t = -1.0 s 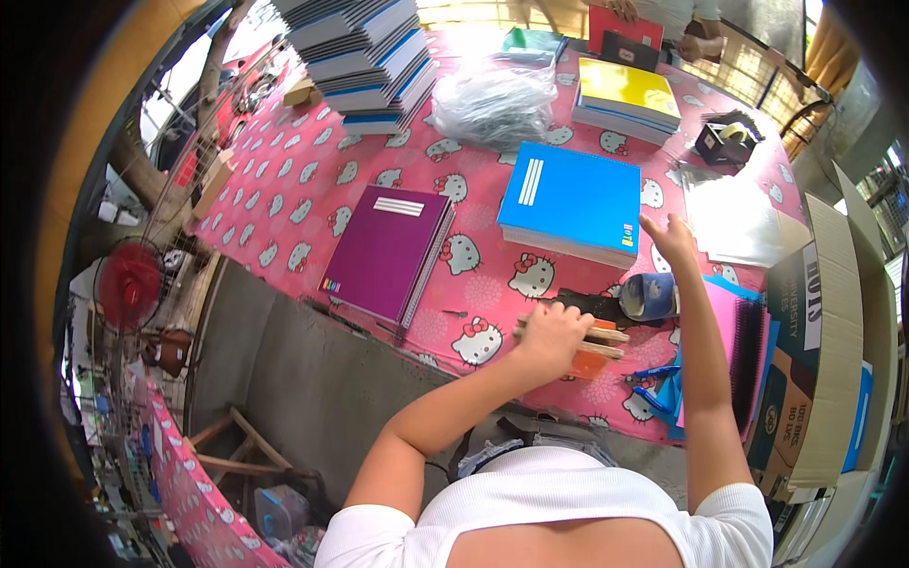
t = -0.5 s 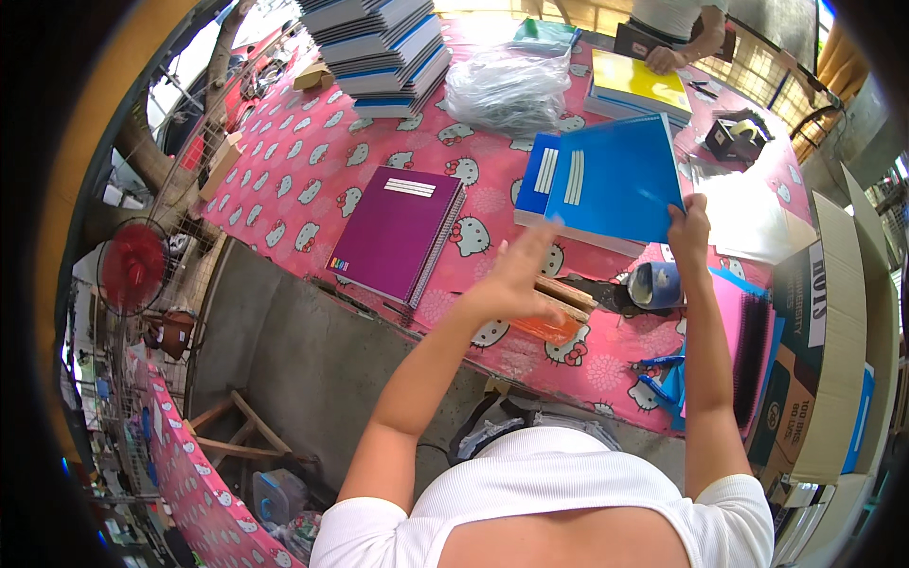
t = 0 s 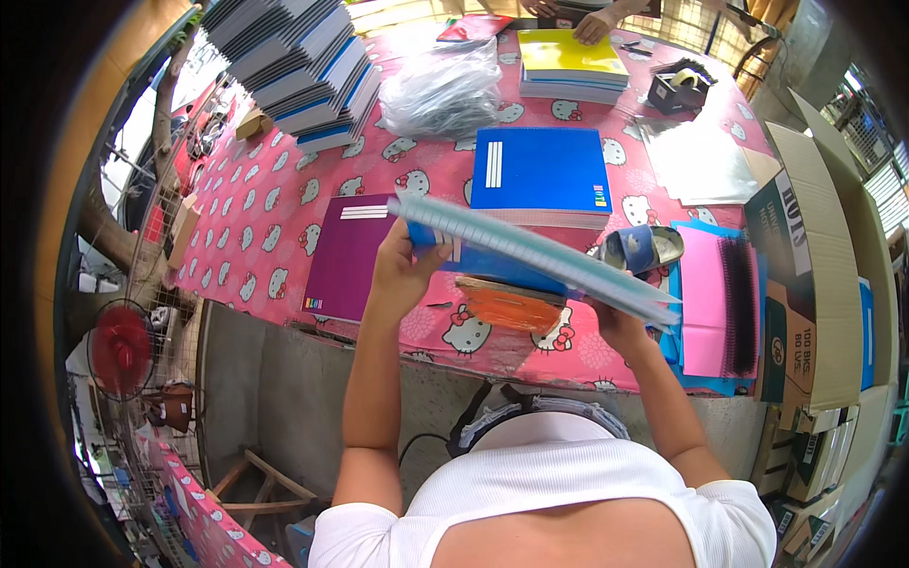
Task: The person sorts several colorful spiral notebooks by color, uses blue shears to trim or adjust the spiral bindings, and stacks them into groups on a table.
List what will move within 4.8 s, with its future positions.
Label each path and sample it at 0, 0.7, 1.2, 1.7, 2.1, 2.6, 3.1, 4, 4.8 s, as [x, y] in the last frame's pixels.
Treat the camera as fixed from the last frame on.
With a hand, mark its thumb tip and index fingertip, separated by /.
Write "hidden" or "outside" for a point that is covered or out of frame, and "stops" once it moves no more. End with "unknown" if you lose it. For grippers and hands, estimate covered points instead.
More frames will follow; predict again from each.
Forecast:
light blue notebook: [528, 264] [511, 264] [509, 268] [508, 294] [501, 273] [498, 271] [501, 272] [489, 277] [491, 268]
blue slide sandal: [639, 250] [639, 250] [639, 250] [639, 250] [639, 250] [639, 250] [639, 250] [633, 253] [698, 248]
black spiral binding coil: hidden [730, 259] [659, 318] [684, 319] [653, 318] [624, 298] [616, 293] [620, 313] [622, 304]
left hand: [450, 246]/[435, 210] [600, 286]/[606, 270] [600, 295]/[598, 283] [572, 349]/[581, 339] [591, 308]/[592, 291] [588, 300]/[588, 283] [586, 296]/[590, 249] [578, 308]/[577, 281] [574, 300]/[562, 284]
right hand: [586, 298]/[587, 286] [724, 272]/[733, 271] [640, 311]/[642, 290] [619, 344]/[606, 335] [628, 319]/[629, 299] [618, 295]/[627, 284] [606, 291]/[617, 283] [654, 252]/[657, 224] [653, 277]/[653, 242]

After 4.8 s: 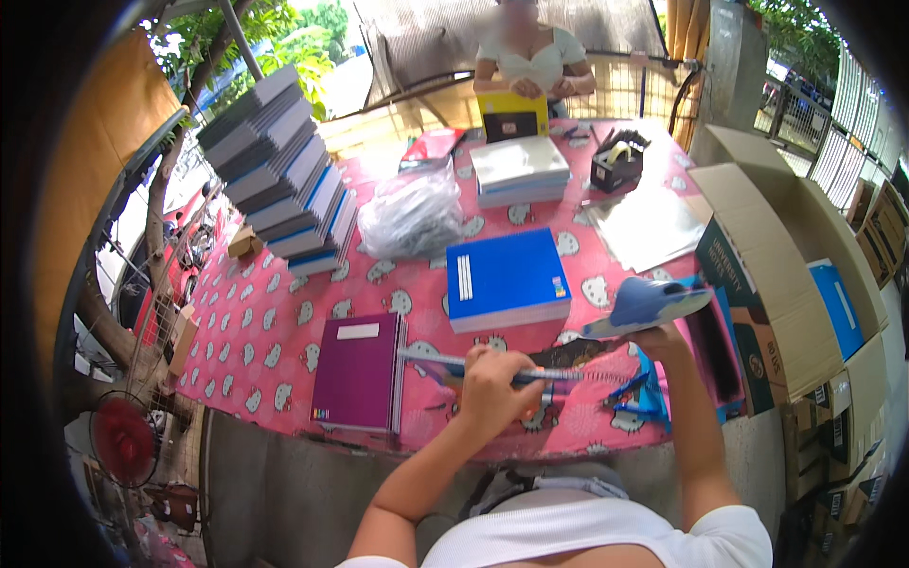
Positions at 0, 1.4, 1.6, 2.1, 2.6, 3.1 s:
light blue notebook: [466, 369] [518, 368] [514, 365] [504, 366] [497, 366] [504, 361]
blue slide sandal: [648, 307] [504, 326] [481, 330] [467, 305] [509, 331] [538, 333]
black spiral binding coil: [582, 375] [593, 357] [567, 355] [530, 351] [495, 347] [508, 339]
left hand: [541, 382]/[527, 371] [475, 366]/[453, 349] [466, 358]/[442, 342] [440, 356]/[412, 332] [416, 349]/[411, 336] [428, 336]/[426, 318]
right hand: [611, 345]/[604, 315] [533, 339]/[517, 315] [517, 344]/[494, 321] [496, 336]/[475, 313] [547, 345]/[549, 329] [625, 429]/[624, 390]

